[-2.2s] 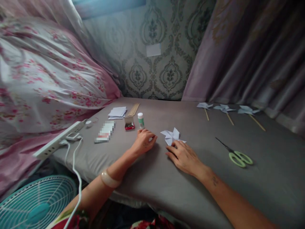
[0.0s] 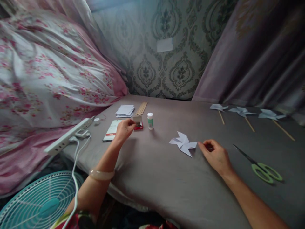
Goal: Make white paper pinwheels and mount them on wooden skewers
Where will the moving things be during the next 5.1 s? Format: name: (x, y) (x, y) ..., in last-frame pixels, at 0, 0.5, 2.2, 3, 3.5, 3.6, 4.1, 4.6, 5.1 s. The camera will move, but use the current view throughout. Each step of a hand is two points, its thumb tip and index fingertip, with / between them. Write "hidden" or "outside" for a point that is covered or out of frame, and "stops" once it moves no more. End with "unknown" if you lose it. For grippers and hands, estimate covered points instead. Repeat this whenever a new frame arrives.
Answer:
white paper pinwheel: (183, 144) (183, 144) (183, 144) (183, 144) (183, 144) (183, 144) (184, 142) (185, 141) (191, 138)
left hand: (135, 125)/(136, 126) (137, 125)/(139, 125) (138, 122)/(137, 126) (185, 144)/(180, 148) (195, 149)/(191, 153) (191, 145)/(190, 149) (176, 139)/(178, 136) (180, 139)/(182, 137) (189, 135)/(188, 134)
right hand: (199, 142)/(203, 146) (197, 145)/(200, 146) (195, 145)/(197, 147) (189, 147)/(188, 142) (189, 149)/(190, 149) (192, 147)/(193, 147) (203, 146)/(200, 145) (191, 147)/(190, 147) (196, 140)/(195, 141)

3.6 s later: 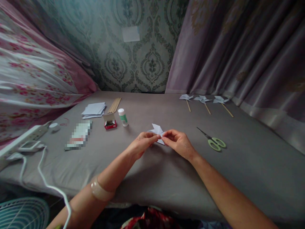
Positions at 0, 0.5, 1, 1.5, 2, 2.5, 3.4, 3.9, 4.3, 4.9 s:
white paper pinwheel: (157, 132) (158, 134) (158, 133) (160, 128) (160, 126) (160, 126) (159, 126) (158, 126) (158, 126) (153, 126)
left hand: (161, 135)/(161, 139) (151, 132)/(153, 129) (153, 132)/(155, 130) (158, 126)/(158, 126) (157, 126)/(155, 124) (157, 127)/(160, 125) (159, 127)/(160, 126) (159, 128)/(158, 126) (158, 129)/(158, 127) (152, 126)/(153, 125)
right hand: (161, 137)/(163, 137) (172, 134)/(170, 133) (163, 137)/(163, 137) (164, 130)/(164, 131) (163, 128)/(163, 128) (164, 126)/(163, 128) (164, 126)/(163, 128) (162, 126)/(162, 129) (162, 127)/(161, 128) (173, 127)/(174, 123)

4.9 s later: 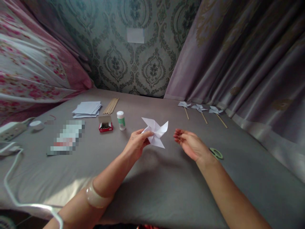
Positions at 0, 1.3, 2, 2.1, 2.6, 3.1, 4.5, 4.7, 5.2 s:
white paper pinwheel: (155, 133) (157, 134) (159, 135) (159, 135) (159, 135) (159, 135) (159, 135) (159, 135) (161, 138)
left hand: (155, 134)/(155, 133) (156, 136)/(156, 137) (159, 137)/(159, 137) (159, 137)/(159, 137) (160, 137)/(159, 136) (160, 137)/(160, 136) (158, 138)/(159, 137) (158, 138)/(159, 138) (160, 141)/(161, 140)
right hand: (175, 135)/(176, 131) (161, 136)/(158, 138) (162, 135)/(160, 137) (162, 135)/(160, 137) (160, 135)/(160, 137) (161, 135)/(160, 137) (160, 137)/(164, 135) (160, 136)/(166, 132) (161, 139)/(162, 138)

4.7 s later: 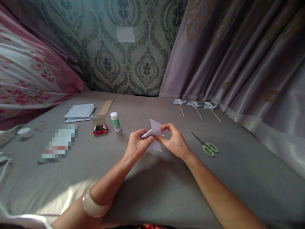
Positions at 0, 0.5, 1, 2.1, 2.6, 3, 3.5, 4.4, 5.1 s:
white paper pinwheel: (154, 134) (157, 136) (157, 139) (157, 141) (156, 142) (156, 142) (156, 142) (160, 133) (160, 142)
left hand: (153, 137)/(155, 137) (155, 140)/(156, 139) (156, 142)/(157, 143) (157, 143)/(158, 143) (156, 144)/(156, 144) (156, 144)/(156, 145) (157, 143)/(156, 144) (157, 135)/(156, 136) (159, 142)/(156, 141)
right hand: (155, 135)/(161, 130) (156, 138)/(158, 137) (157, 140)/(158, 140) (156, 141)/(157, 142) (156, 142)/(156, 142) (155, 141)/(156, 143) (156, 141)/(156, 142) (173, 128)/(172, 125) (160, 142)/(159, 141)

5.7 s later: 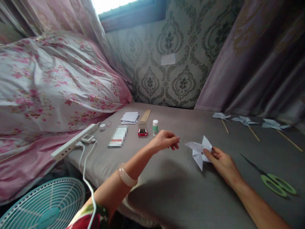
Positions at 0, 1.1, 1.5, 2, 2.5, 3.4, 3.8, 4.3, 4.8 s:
white paper pinwheel: (202, 151) (197, 155) stops
wooden skewer: hidden hidden hidden (150, 112) (149, 108) (198, 123) (204, 132) (207, 137) (192, 153)
left hand: (182, 137)/(178, 143) (145, 118)/(145, 118) (148, 120)/(147, 117) (147, 121)/(146, 116) (148, 114)/(146, 114) (200, 146)/(197, 148) (206, 157)/(201, 159) (205, 159)/(201, 162) (188, 123)/(186, 126)
right hand: (202, 150)/(201, 148) (210, 147)/(209, 149) (210, 147)/(208, 149) (210, 147)/(207, 149) (210, 146)/(207, 148) (214, 143)/(207, 142) (207, 145)/(200, 145) (206, 146)/(201, 147) (192, 158)/(188, 161)

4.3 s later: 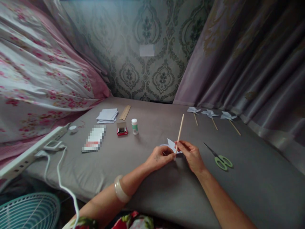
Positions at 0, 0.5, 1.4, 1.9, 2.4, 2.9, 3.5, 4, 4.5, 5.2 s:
white paper pinwheel: (173, 147) (173, 147) (179, 142) (173, 146) (170, 146) (185, 122) (191, 125) (191, 127) stops
wooden skewer: (180, 135) (166, 152) (160, 152) (158, 151) (158, 151) (160, 141) (171, 147) (182, 125) stops
left hand: (177, 154)/(174, 157) (163, 124)/(162, 126) (162, 132)/(161, 132) (161, 131)/(160, 132) (160, 131)/(160, 131) (164, 123)/(165, 122) (182, 125)/(180, 124) (185, 128)/(183, 126) stops
right hand: (178, 143)/(175, 144) (166, 157)/(163, 159) (186, 138)/(183, 143) (183, 139)/(182, 141) (170, 148)/(173, 146) (184, 126)/(183, 124) (189, 122)/(184, 126) (184, 125)/(185, 129) (185, 124)/(185, 130) (187, 124)/(184, 131)

